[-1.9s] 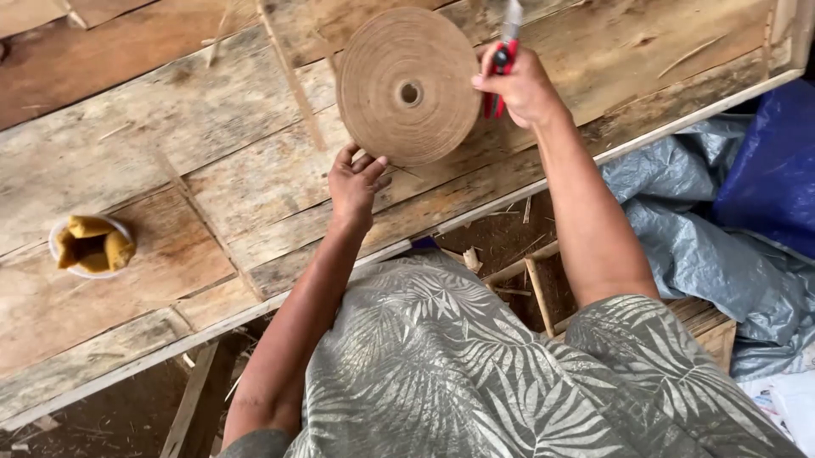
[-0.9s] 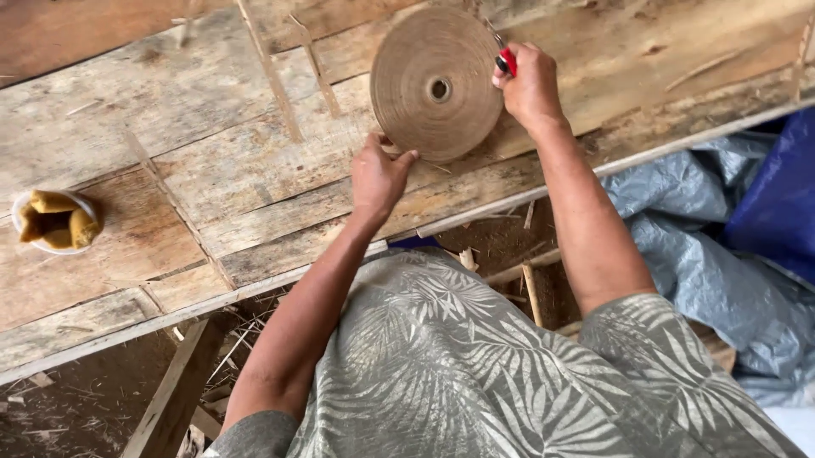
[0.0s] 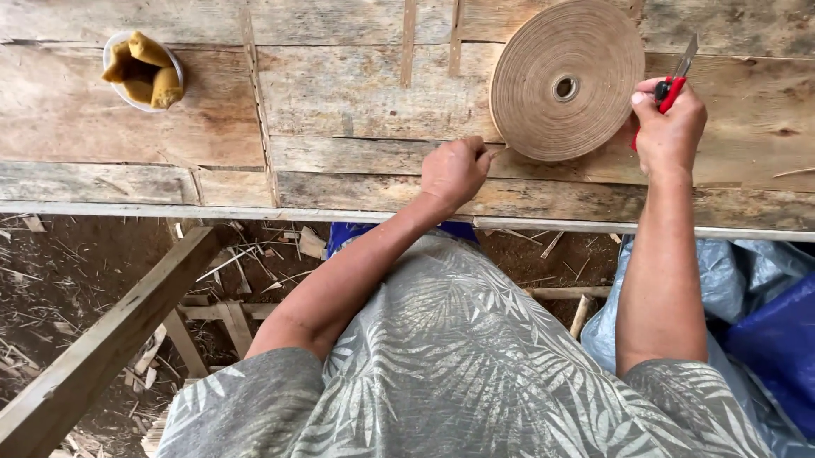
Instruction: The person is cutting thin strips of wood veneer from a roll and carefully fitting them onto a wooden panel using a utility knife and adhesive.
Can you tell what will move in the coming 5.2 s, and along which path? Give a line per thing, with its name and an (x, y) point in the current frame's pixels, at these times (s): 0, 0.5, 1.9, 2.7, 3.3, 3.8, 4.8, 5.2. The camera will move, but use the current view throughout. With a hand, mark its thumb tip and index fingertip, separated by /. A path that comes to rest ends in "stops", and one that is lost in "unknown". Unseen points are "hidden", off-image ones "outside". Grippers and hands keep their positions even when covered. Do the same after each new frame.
roll of brown veneer tape: (565, 83) (563, 84) (564, 87) (564, 85) (563, 88) (562, 91) (574, 101) (563, 88)
red utility knife: (670, 89) (676, 93) (465, 124) (483, 133) (475, 124) (474, 127) (492, 77) (497, 66)
left hand: (493, 151)/(482, 161) (402, 123)/(402, 135) (442, 99)/(424, 98) (456, 84)/(444, 83) (445, 87)/(448, 86) (447, 90)/(448, 91) (448, 89)/(436, 98) (437, 94)/(433, 97)
right hand: (640, 97)/(640, 90) (651, 100)/(653, 93) (460, 143)/(473, 105) (484, 152)/(495, 116) (477, 148)/(487, 112) (486, 158)/(488, 117) (475, 79)/(496, 55) (476, 76)/(507, 53)

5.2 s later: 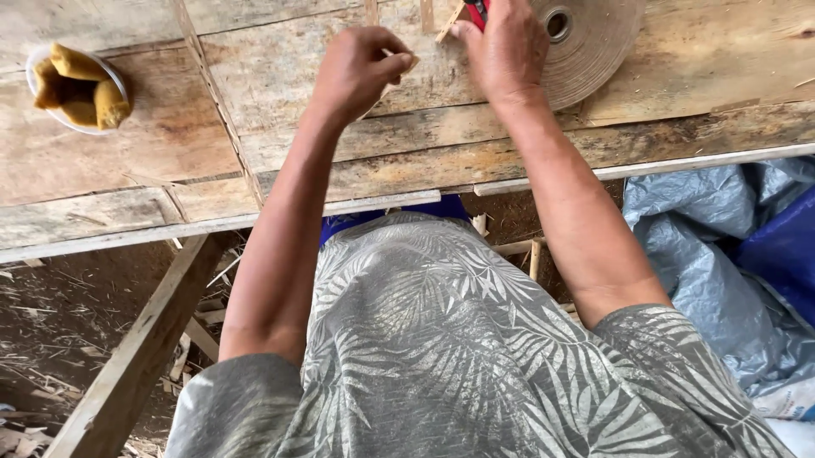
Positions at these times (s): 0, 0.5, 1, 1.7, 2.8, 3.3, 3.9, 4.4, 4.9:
red utility knife: (476, 11) (576, 6) outside stops
short perforated tape strip: (405, 64) (388, 108) (361, 161) (151, 167) outside outside (82, 119) (84, 111) hidden
left hand: (414, 59)/(409, 63) (338, 128)/(348, 121) (295, 174)/(323, 163) (118, 205)/(137, 187) outside/(16, 156) outside/(49, 164) (102, 136)/(102, 133) (87, 127)/(77, 105) (53, 102)/outside
right hand: (454, 28)/outside outside (399, 153)/(402, 147) (148, 136)/(157, 130) (30, 164)/(20, 164) outside (73, 121)/(70, 108) (75, 91)/(86, 98) (62, 64)/(67, 57)

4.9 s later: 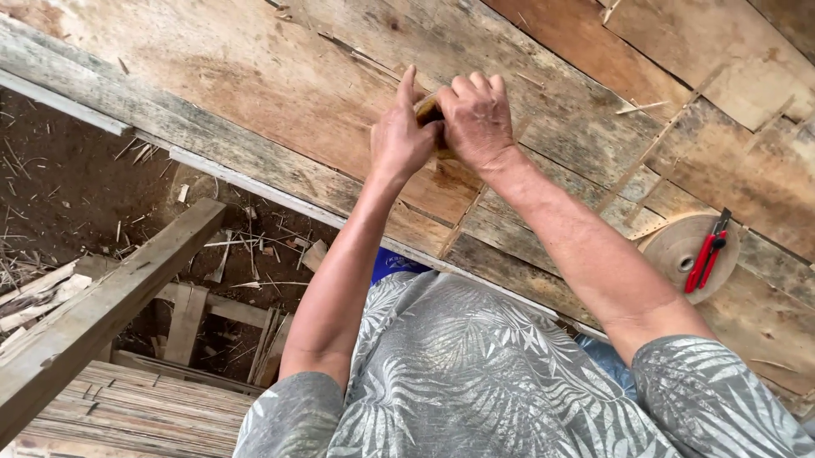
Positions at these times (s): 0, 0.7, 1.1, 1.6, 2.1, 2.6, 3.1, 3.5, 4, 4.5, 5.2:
plastic cup with yellow sponge: (429, 117) (435, 117) (440, 116) (445, 124) (448, 126) (441, 126) stops
short perforated tape strip: hidden hidden hidden (457, 91) (669, 206) (755, 300) (723, 314) (711, 322) (725, 327) (652, 301) (582, 281)
left hand: (434, 126)/(410, 65) (437, 126)/(435, 91) (440, 124)/(432, 98) (436, 114)/(424, 103) (445, 119)/(424, 84) (578, 297)/(593, 262) (564, 292)/(565, 244) (569, 283)/(575, 239) (558, 263)/(562, 222) (590, 238)/(605, 227) (596, 260)/(613, 253)
right hand: (435, 100)/(446, 101) (443, 116)/(451, 118) (453, 109)/(461, 109) (477, 63)/(487, 74) (723, 171)/(741, 176) (758, 328)/(762, 330) (739, 354)/(731, 348) (731, 368)/(716, 357) (755, 376)/(739, 364) (674, 345)/(675, 336) (575, 312)/(570, 304)

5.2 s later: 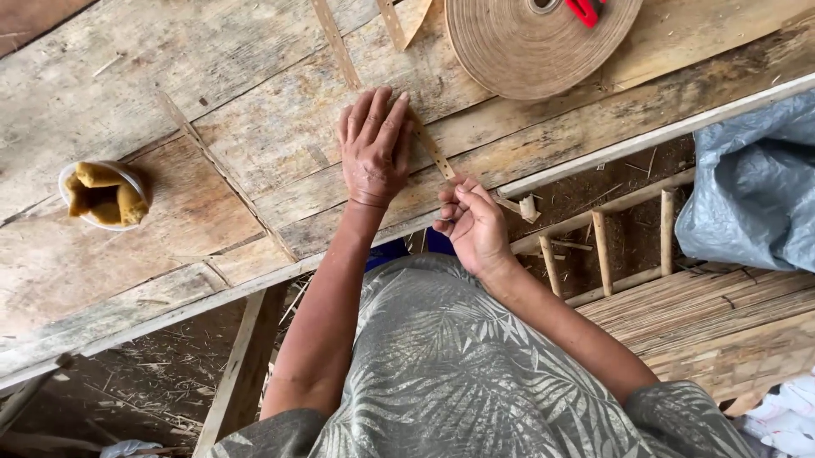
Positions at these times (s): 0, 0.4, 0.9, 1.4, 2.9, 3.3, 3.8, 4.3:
short perforated tape strip: (433, 150) (434, 153) (432, 153) (437, 157) hidden hidden (424, 134) (424, 134)
left hand: (408, 122)/(408, 99) (415, 119)/(413, 103) (416, 113)/(413, 97) (423, 121)/(411, 96) (380, 121)/(382, 86) (413, 119)/(413, 94) (439, 130)/(418, 94) (446, 175)/(419, 93)
right hand: (459, 189)/(453, 182) (463, 194)/(455, 184) (461, 201)/(445, 183) (475, 208)/(455, 195) (405, 153)/(407, 107) (431, 173)/(427, 137) (438, 234)/(441, 190) (444, 242)/(441, 195)

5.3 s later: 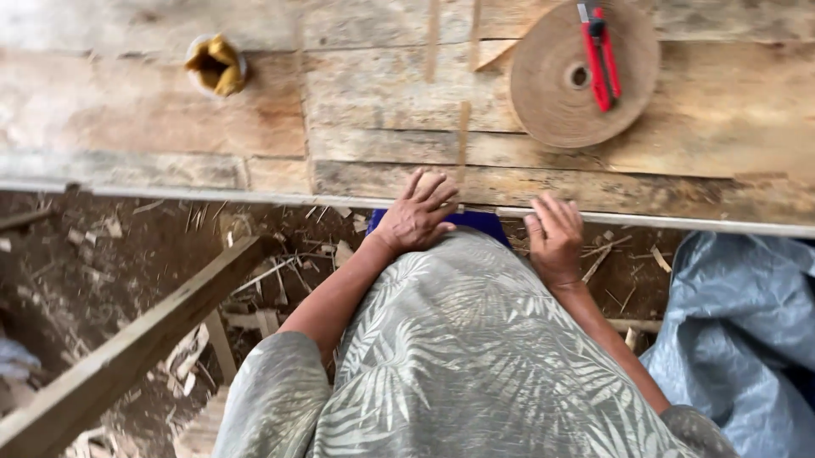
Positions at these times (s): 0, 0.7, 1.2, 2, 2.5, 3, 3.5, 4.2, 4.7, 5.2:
plastic cup with yellow sponge: (215, 66) (215, 66) (215, 66) (221, 64) (207, 79) (165, 102) stops
left hand: (459, 230)/(459, 205) (360, 269)/(354, 248) (296, 243)/(301, 236) (205, 89)/(210, 82) (187, 93)/(191, 88) (146, 115)/(147, 106) (199, 109)/(193, 85) (229, 180)/(225, 167) (236, 173)/(227, 158) (284, 81)/(249, 42)
right hand: (527, 218)/(532, 199) (525, 185)/(524, 169) (420, 163)/(414, 152) (369, 120)/(364, 111) (382, 84)/(377, 78) (372, 80)/(368, 71) (374, 107)/(370, 99) (377, 172)/(373, 163) (363, 178)/(360, 169) (371, 157)/(371, 150)

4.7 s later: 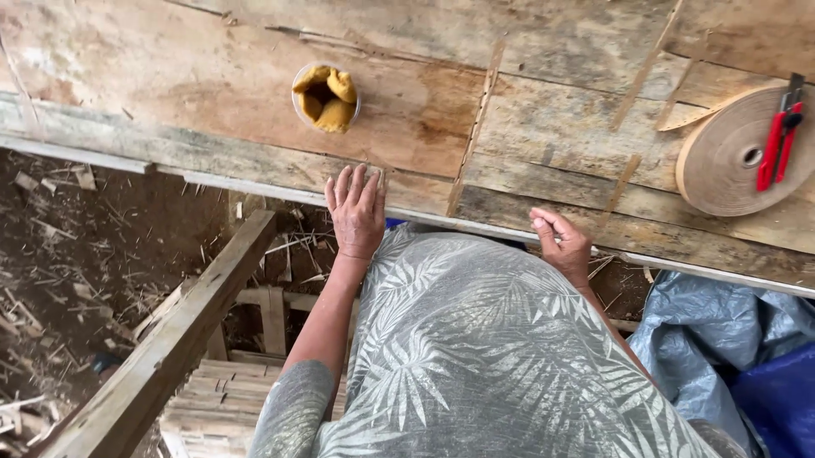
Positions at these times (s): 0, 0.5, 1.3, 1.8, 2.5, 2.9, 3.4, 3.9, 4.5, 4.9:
red utility knife: (779, 136) (779, 136) (779, 136) (779, 136) (779, 136) (779, 136) (779, 136) (789, 121) (550, 111) (503, 90)
left hand: (383, 188)/(378, 171) (468, 101)/(442, 52) (460, 98)/(436, 66) (453, 90)/(442, 63) (453, 91)/(442, 61) (452, 94)/(442, 62) (448, 93)/(443, 61) (450, 94)/(441, 62) (455, 91)/(444, 61) (455, 89)/(446, 59)
right hand: (536, 219)/(532, 209) (559, 204)/(554, 194) (491, 98)/(487, 74) (474, 63)/(479, 47) (480, 48)/(485, 59) (474, 61)/(479, 56) (656, 111)/(670, 94) (768, 144)/(787, 139) (563, 116)/(558, 96) (525, 102)/(509, 81)

